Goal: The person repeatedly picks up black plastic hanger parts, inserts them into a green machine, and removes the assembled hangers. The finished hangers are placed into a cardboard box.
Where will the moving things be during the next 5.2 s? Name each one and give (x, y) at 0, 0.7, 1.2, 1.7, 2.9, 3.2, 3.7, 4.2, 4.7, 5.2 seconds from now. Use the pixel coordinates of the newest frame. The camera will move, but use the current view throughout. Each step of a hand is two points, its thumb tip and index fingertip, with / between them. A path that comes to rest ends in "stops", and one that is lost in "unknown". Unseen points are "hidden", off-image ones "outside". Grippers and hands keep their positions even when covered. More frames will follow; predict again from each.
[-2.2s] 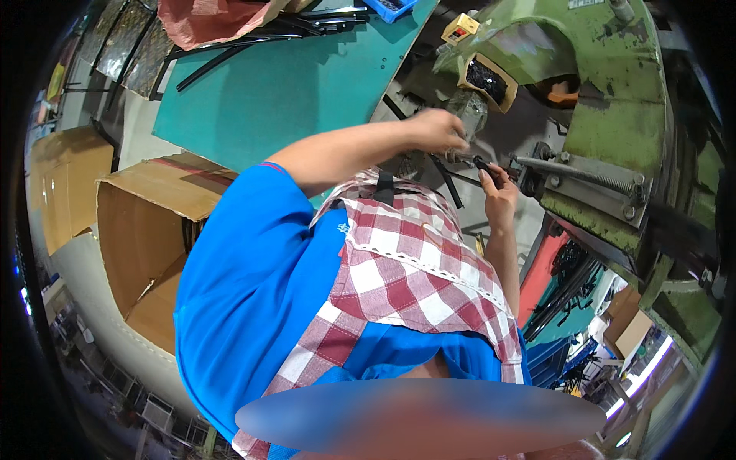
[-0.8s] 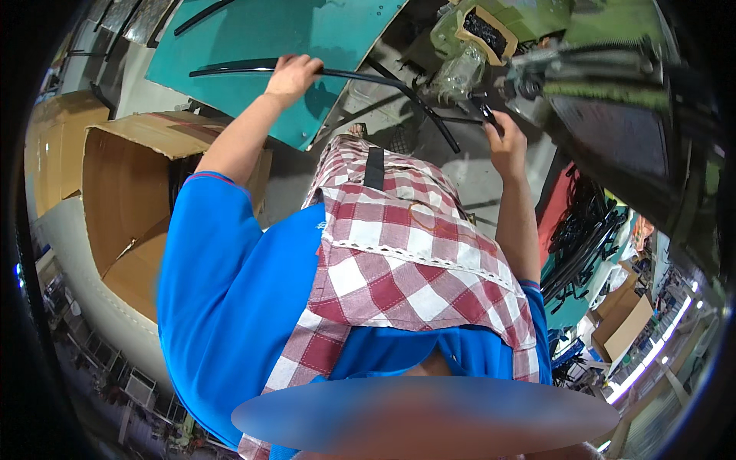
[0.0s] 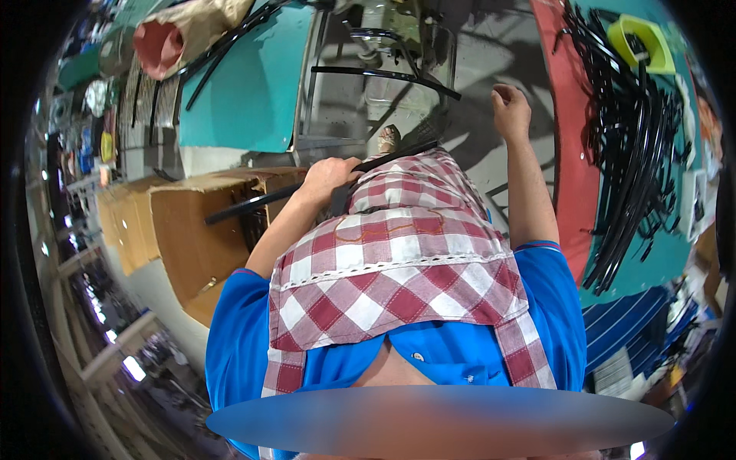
black curved tube with attached crossbar: (389, 75) (389, 75) (389, 75) (389, 75) (389, 75) (367, 73) (395, 84) (403, 97) stops
long curved black tube: (333, 176) (360, 183) (362, 184) (352, 194) (348, 209) (333, 214) (337, 207) (376, 125) (363, 146) (362, 157)
left hand: (361, 174)/(353, 167) (348, 191)/(344, 190) (347, 193)/(341, 186) (338, 203)/(334, 192) (324, 222)/(320, 216) (324, 221)/(320, 212) (333, 210)/(326, 211) (382, 138)/(382, 121) (372, 171)/(361, 134) (374, 185)/(355, 148)
right hand: (492, 93)/(495, 88) (424, 190)/(421, 172) (441, 181)/(444, 158) (433, 189)/(435, 166) (420, 193)/(422, 166) (456, 96)/(472, 78) (469, 126)/(467, 107) (485, 148)/(494, 126) (518, 169)/(533, 146) (538, 200)/(569, 185)

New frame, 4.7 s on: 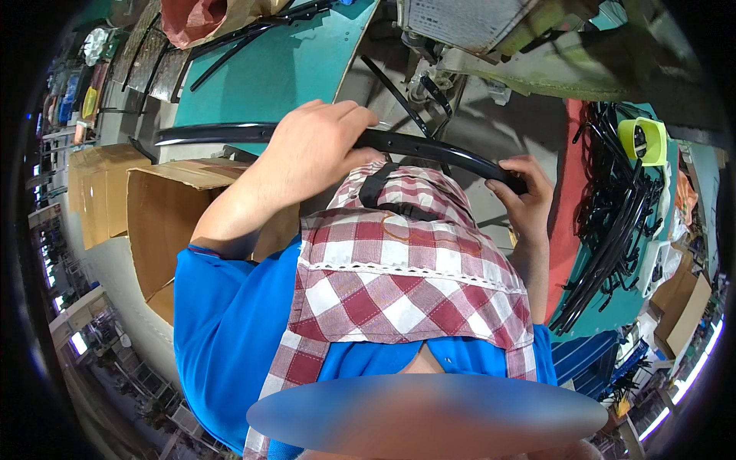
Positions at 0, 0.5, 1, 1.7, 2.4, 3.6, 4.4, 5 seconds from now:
long curved black tube: (362, 138) (365, 142) (403, 127) (418, 79) (427, 100) (439, 108) (451, 109) (457, 149)
left hand: (368, 158)/(367, 125) (370, 165)/(364, 132) (407, 137)/(406, 125) (439, 94)/(429, 87) (454, 63)/(456, 53) (479, 35)/(481, 34) (474, 35)/(474, 37) (480, 68)/(483, 63)
right hand: (485, 185)/(501, 167) (500, 207)/(527, 195) (510, 192)/(529, 177) (513, 166)/(525, 157) (475, 126)/(477, 105) (488, 150)/(504, 146) (495, 157)/(510, 137) (508, 177)/(514, 157)

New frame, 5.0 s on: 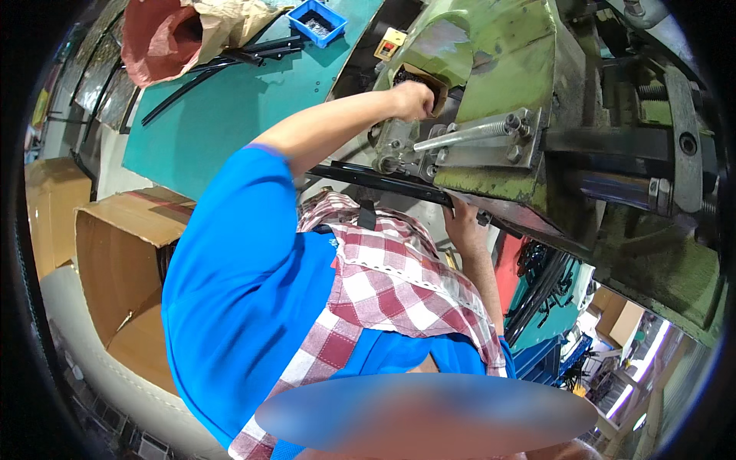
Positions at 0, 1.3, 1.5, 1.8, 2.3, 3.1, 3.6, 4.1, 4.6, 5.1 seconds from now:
black curved tube with attached crossbar: (374, 171) hidden hidden hidden (412, 177) (395, 177) (385, 177) (289, 237) (241, 269) (152, 249)
long curved black tube: (397, 186) (369, 157) (371, 156) (376, 160) (381, 167) (367, 184) (370, 249) (319, 277) (199, 342) (166, 342)
left hand: (421, 117)/(424, 112) (405, 164)/(394, 160) (406, 165)/(395, 156) (404, 170)/(390, 165) (407, 174)/(388, 179) (396, 189)/(384, 196) (369, 261)/(364, 250) (318, 293)/(302, 293) (214, 352)/(226, 357) (144, 338)/(153, 338)
right hand: (442, 208)/(447, 191) (411, 168)/(417, 157) (409, 169)/(418, 157) (409, 173)/(420, 159) (429, 184)/(438, 167) (436, 194)/(441, 173) (423, 241)/(424, 231) (356, 258)/(350, 245) (343, 246)/(338, 239) (344, 252)/(340, 245)

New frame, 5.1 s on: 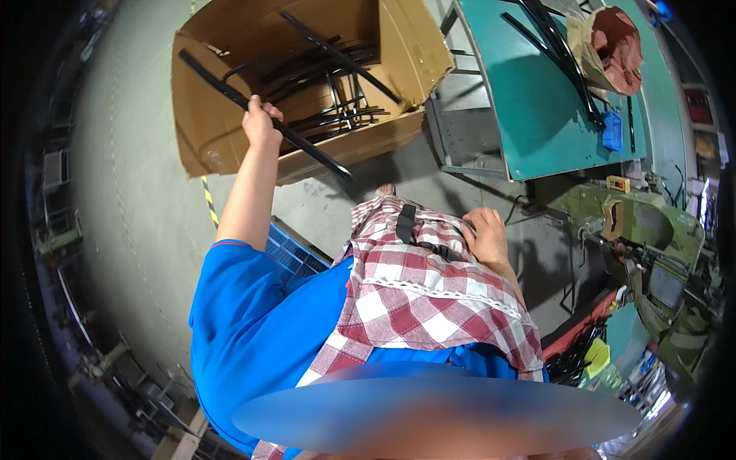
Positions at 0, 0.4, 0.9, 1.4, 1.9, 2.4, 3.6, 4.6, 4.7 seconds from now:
long curved black tube: hidden hidden hidden (605, 364) (606, 391) (585, 392) (596, 398) hidden hidden
black crossbar with bent ends: hidden hidden hidden hidden hidden hidden hidden (645, 339) (631, 307)
left hand: (255, 96)/(260, 103) (369, 156)/(373, 163) (406, 149)/(405, 148) (499, 220)/(496, 215) (535, 210)/(532, 205) (547, 233)/(545, 227) (533, 245)/(530, 238) (629, 286)/(624, 282) (649, 272)/(639, 283)
right hand: (465, 227)/(469, 220) (464, 243)/(468, 241) (571, 326)/(576, 327) (600, 362)/(602, 369) (611, 383)/(616, 386) (594, 383)/(605, 383) (600, 391)/(602, 395) (623, 355)/(626, 352) (613, 328)/(615, 325)

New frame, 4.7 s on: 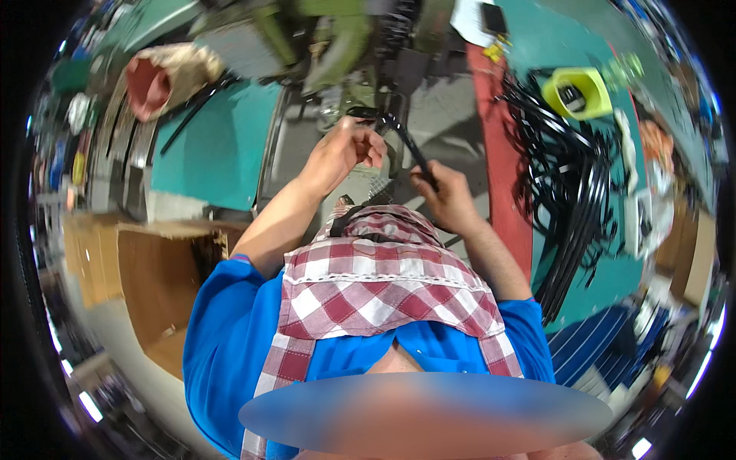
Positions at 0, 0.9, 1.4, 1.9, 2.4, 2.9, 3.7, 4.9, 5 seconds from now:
black crossbar with bent ends: (411, 146) (276, 155) (247, 130) (244, 130) (258, 131) (248, 138) (238, 125) (241, 133) (235, 133)
left hand: (349, 120)/(373, 130) (343, 121)/(348, 114) (349, 65)/(351, 68) (341, 59)/(344, 59) (318, 87)/(326, 91) (346, 55)/(350, 56) (349, 54)/(351, 56) (344, 60)/(347, 62) (344, 61)/(346, 62)
right hand: (416, 180)/(419, 175) (369, 174)/(372, 165) (351, 178)/(358, 168) (355, 170)/(359, 160) (356, 147)/(355, 137) (365, 176)/(368, 166) (362, 160)/(363, 149) (365, 171)/(367, 160) (360, 170)/(362, 158)

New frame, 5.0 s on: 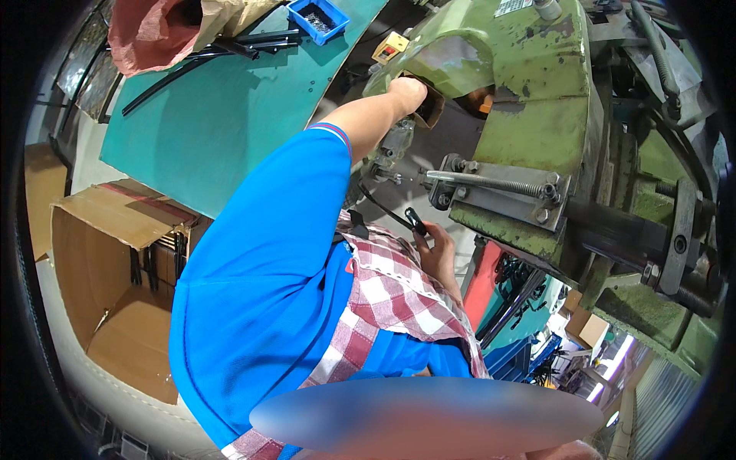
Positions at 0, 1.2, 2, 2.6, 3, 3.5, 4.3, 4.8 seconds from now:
black crossbar with bent ends: (388, 210) (412, 197) (395, 199) (403, 197) stops
long curved black tube: hidden hidden hidden (238, 55) (260, 81) (327, 144) (343, 184) (347, 174)
left hand: (414, 97)/(412, 97) (400, 161)/(391, 162) (360, 68)/(364, 89) (238, 68)/(245, 54) (300, 116)/(305, 103) (366, 193)/(370, 186) (356, 190)/(344, 188) (363, 181)/(351, 177)
right hand: (418, 235)/(422, 224) (405, 184)/(409, 172) (426, 201)/(430, 192) (434, 219)/(436, 211) (420, 210)/(421, 201) (378, 208)/(384, 192) (434, 221)/(448, 204) (423, 222)/(430, 206)

